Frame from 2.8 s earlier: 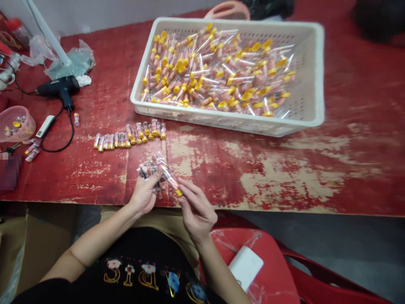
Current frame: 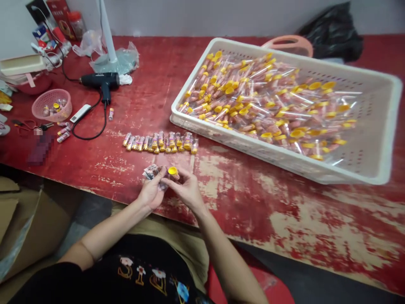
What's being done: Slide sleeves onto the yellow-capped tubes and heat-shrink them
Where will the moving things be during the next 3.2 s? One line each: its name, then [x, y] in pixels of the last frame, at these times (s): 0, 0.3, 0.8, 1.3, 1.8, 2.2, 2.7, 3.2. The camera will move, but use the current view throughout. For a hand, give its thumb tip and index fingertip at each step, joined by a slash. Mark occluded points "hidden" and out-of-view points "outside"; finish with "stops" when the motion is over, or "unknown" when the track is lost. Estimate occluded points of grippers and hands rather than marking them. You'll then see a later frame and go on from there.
bunch of printed shrink sleeves: [154, 175] [161, 177] [171, 179] [177, 183] [184, 188] [187, 193] [182, 187] [154, 177]
clear tube with yellow cap: [174, 174] [196, 179] [224, 193] [209, 199] [200, 191] [204, 195] [199, 187] hidden
left hand: [169, 166]/[163, 169] [176, 172]/[165, 174] [182, 167]/[173, 174] [197, 177]/[185, 180] [210, 194]/[194, 193] [212, 196]/[199, 197] [203, 185]/[193, 184] [165, 171]/[162, 171]
right hand: [167, 175]/[173, 175] [178, 175]/[180, 177] [213, 192]/[227, 179] [211, 208]/[227, 198] [208, 209]/[219, 195] [209, 209]/[216, 201] [207, 197]/[210, 191] [211, 130]/[209, 123]

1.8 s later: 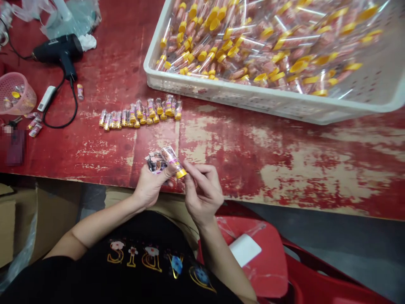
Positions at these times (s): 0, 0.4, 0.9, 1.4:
bunch of printed shrink sleeves: [156, 163] [159, 167] [156, 162] [133, 157]
left hand: [180, 163]/[170, 165] [181, 166]/[175, 168] [174, 155]/[169, 156] [142, 149]/[140, 149]
right hand: [186, 178]/[190, 162] [187, 178]/[189, 169] [184, 167]/[185, 160] [187, 90]/[184, 82]

